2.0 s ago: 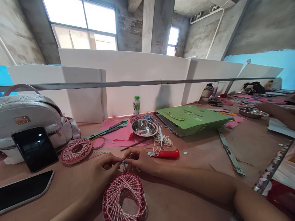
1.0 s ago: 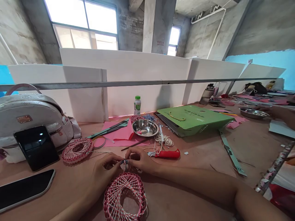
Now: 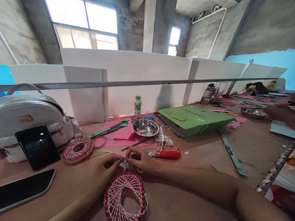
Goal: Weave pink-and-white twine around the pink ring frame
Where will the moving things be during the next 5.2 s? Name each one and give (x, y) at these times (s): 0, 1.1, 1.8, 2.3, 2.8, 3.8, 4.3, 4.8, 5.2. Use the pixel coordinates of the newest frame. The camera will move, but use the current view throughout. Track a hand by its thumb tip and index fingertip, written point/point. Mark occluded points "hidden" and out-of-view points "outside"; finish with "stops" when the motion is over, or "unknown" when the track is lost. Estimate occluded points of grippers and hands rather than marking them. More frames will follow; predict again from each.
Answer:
pink woven ring frame: (126, 198) (125, 197) (126, 194) (132, 199) (123, 194) stops
pink-and-white twine strand: (126, 165) (125, 164) (123, 162) (123, 164) (118, 160) (127, 159) (125, 161) (126, 161) (127, 163)
left hand: (124, 161)/(126, 161) (120, 158)/(122, 161) (121, 155)/(119, 160) (123, 157)/(120, 162) (116, 152)/(115, 157) (124, 157)/(121, 156) (125, 159)/(122, 156) (121, 160)/(119, 158) (125, 161)/(123, 155)
right hand: (125, 162)/(128, 160) (124, 159)/(127, 163) (124, 162)/(125, 158) (123, 175)/(124, 165) (124, 164)/(125, 165) (132, 150)/(132, 153) (131, 151)/(134, 154) (126, 155)/(124, 156) (126, 158)/(126, 159)

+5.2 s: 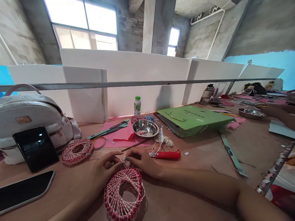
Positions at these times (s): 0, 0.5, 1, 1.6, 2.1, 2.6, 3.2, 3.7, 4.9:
pink woven ring frame: (124, 193) (124, 195) (123, 190) (124, 184) (127, 186) stops
pink-and-white twine strand: (127, 164) (124, 164) (133, 161) (138, 153) (151, 168) (142, 186) (165, 179) (150, 185) (148, 190)
left hand: (124, 162)/(123, 156) (123, 161)/(121, 163) (121, 161)/(120, 162) (126, 155)/(123, 169) unknown
right hand: (126, 159)/(125, 160) (125, 161)/(128, 164) (138, 159)/(139, 160) (145, 151)/(145, 158) (161, 176)/(155, 187) (166, 201)/(170, 212) (175, 186)/(170, 209) outside (148, 168)/(141, 172)

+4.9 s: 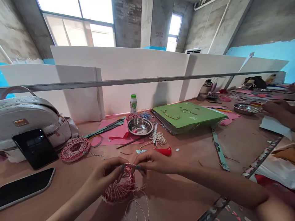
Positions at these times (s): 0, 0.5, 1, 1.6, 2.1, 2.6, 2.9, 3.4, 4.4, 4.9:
pink-and-white twine strand: (134, 184) (138, 188) (137, 185) (126, 147) (137, 173) (135, 171) (135, 173) (129, 156) (132, 170) (135, 171)
left hand: (126, 166)/(130, 168) (120, 181)/(122, 189) (122, 180)/(126, 183) (93, 144)/(98, 140) (134, 170)/(140, 153) (133, 164)/(136, 157) (138, 170)/(132, 169) (119, 148)/(119, 154) (125, 162)/(130, 163) (124, 158)/(127, 158)
right hand: (135, 166)/(130, 169) (153, 132)/(148, 138) (152, 141)/(146, 133) (151, 150)/(152, 161) (135, 161)/(138, 174) (136, 162)/(137, 175) (134, 168)/(138, 181) (144, 151)/(130, 156) (139, 170)/(131, 167) (148, 162)/(146, 166)

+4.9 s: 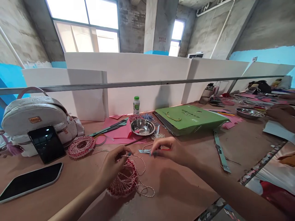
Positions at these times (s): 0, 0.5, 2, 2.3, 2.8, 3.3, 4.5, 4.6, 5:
steel bowl: (142, 128) (142, 127) (124, 130) stops
blue-and-white twine strand: hidden (150, 119) (151, 129) (153, 131) (152, 129) (147, 133) (149, 134) (149, 138) (138, 136)
tangled bundle of cream twine: (159, 136) (159, 136) (158, 140) (166, 142) (168, 140) stops
left hand: (128, 155)/(131, 155) (127, 151)/(130, 151) (125, 149)/(129, 154) (125, 149)/(129, 154) (125, 149)/(129, 154) (126, 152)/(135, 153) (122, 145)/(122, 156) (123, 146)/(119, 162) (106, 144)/(108, 160)
right hand: (151, 157)/(149, 162) (153, 132)/(149, 126) (153, 136)/(152, 134) (162, 139)/(160, 140) (158, 132)/(155, 132) (147, 133)/(142, 130) (171, 108)/(167, 112) (168, 110)/(166, 112) (156, 120)/(154, 127)

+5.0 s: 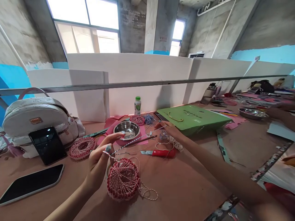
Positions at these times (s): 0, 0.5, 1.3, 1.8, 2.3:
pink-and-white twine strand: (137, 169) (137, 170) (139, 176) (139, 174) (138, 171)
blue-and-white twine strand: (141, 138) (142, 148) (140, 141) (138, 154) (138, 147)
left hand: (109, 146)/(111, 163) (115, 143)/(118, 157) (132, 154)/(137, 158) (127, 148)/(133, 153) (116, 142)/(122, 145)
right hand: (158, 121)/(156, 128) (152, 135)/(154, 139) (142, 123)/(128, 125) (142, 149)/(138, 149) (151, 134)/(149, 139)

